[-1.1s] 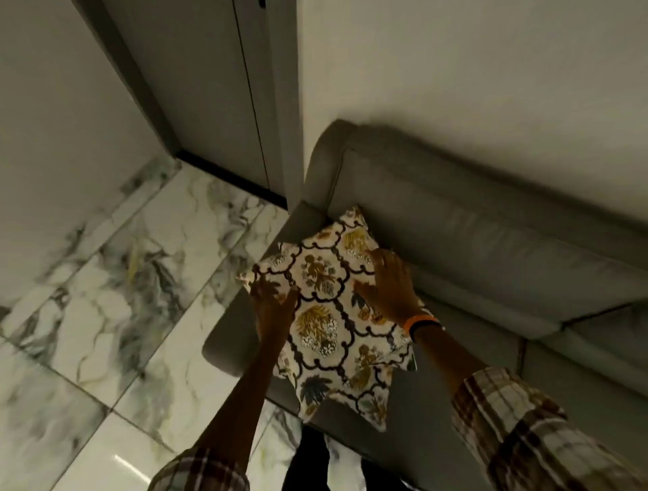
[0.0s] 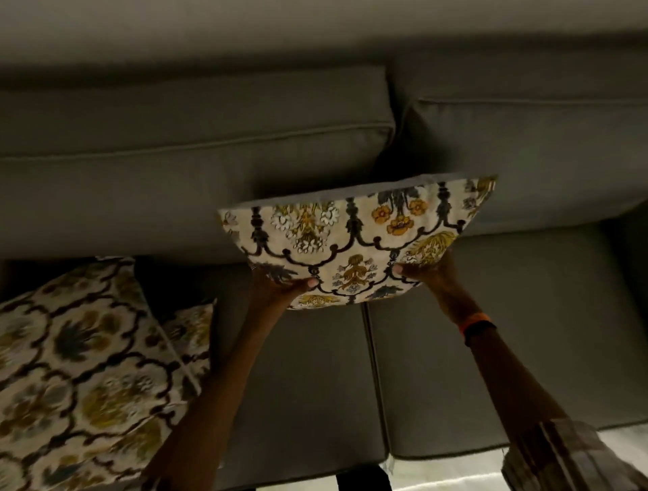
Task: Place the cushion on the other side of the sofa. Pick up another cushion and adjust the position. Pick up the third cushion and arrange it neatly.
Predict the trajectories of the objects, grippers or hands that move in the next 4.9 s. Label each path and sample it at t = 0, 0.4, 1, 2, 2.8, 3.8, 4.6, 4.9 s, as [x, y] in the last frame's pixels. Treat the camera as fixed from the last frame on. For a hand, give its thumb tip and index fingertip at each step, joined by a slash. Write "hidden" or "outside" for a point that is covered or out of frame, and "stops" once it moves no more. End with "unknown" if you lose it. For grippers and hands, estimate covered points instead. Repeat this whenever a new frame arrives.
floral patterned cushion: [356, 243] [364, 256] [373, 257] stops
floral patterned cushion: [86, 380] [86, 380] [59, 385] [154, 288] outside outside hidden hidden
floral patterned cushion: [190, 339] [190, 339] [190, 339] [190, 339] hidden hidden [117, 404] [122, 397]
left hand: [319, 279]/[287, 245] [330, 285]/[312, 267] [174, 341]/[145, 320] outside outside outside [192, 393]/[173, 363] [86, 398]/[40, 400]
right hand: [396, 276]/[411, 234] [399, 267]/[411, 253] [216, 344]/[238, 322] [226, 320]/[244, 297] outside [609, 291]/[579, 290] [286, 361]/[285, 355] [180, 360]/[190, 376]

